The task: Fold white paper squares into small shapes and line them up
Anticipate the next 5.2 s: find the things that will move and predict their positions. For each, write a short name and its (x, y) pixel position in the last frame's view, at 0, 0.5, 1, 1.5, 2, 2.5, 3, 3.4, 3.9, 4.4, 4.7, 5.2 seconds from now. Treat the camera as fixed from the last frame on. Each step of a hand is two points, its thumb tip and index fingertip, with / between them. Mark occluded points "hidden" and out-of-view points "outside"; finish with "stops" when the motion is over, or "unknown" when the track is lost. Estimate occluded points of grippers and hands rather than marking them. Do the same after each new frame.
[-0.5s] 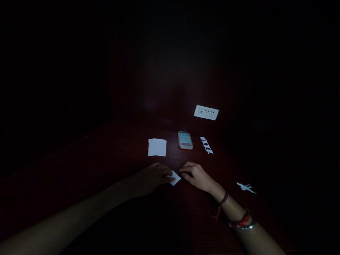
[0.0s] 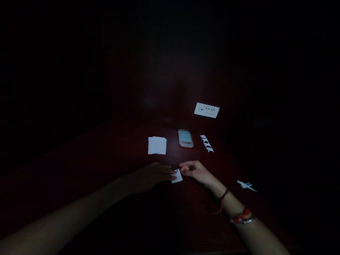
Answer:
right hand: (182, 173)/(178, 166) (181, 173)/(180, 170) (181, 174)/(180, 174) (181, 176)/(178, 178) (182, 178)/(178, 182) (184, 180)/(179, 183) (185, 175)/(178, 176) (184, 177)/(179, 179) (186, 178)/(182, 180) (186, 178)/(180, 179) (187, 181)/(188, 183) (189, 183)/(186, 185)

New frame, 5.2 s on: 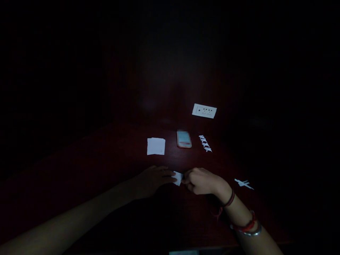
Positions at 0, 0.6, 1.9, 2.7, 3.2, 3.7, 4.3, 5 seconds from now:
right hand: (190, 185)/(187, 187) (184, 180)/(178, 177) (184, 186)/(179, 180) (183, 174)/(183, 177) (182, 175)/(183, 176) (184, 176)/(180, 178) (185, 179)/(178, 180) (185, 180)/(177, 179)

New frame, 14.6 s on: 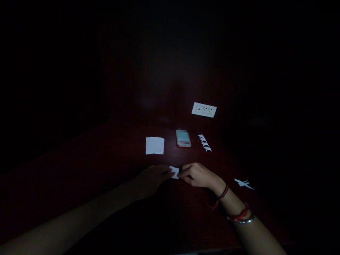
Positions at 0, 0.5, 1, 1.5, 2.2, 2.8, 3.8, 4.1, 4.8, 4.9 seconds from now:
right hand: (185, 177)/(178, 180) (184, 178)/(177, 180) (185, 176)/(178, 177) (184, 178)/(180, 182) (183, 178)/(177, 180) (183, 175)/(178, 176) stops

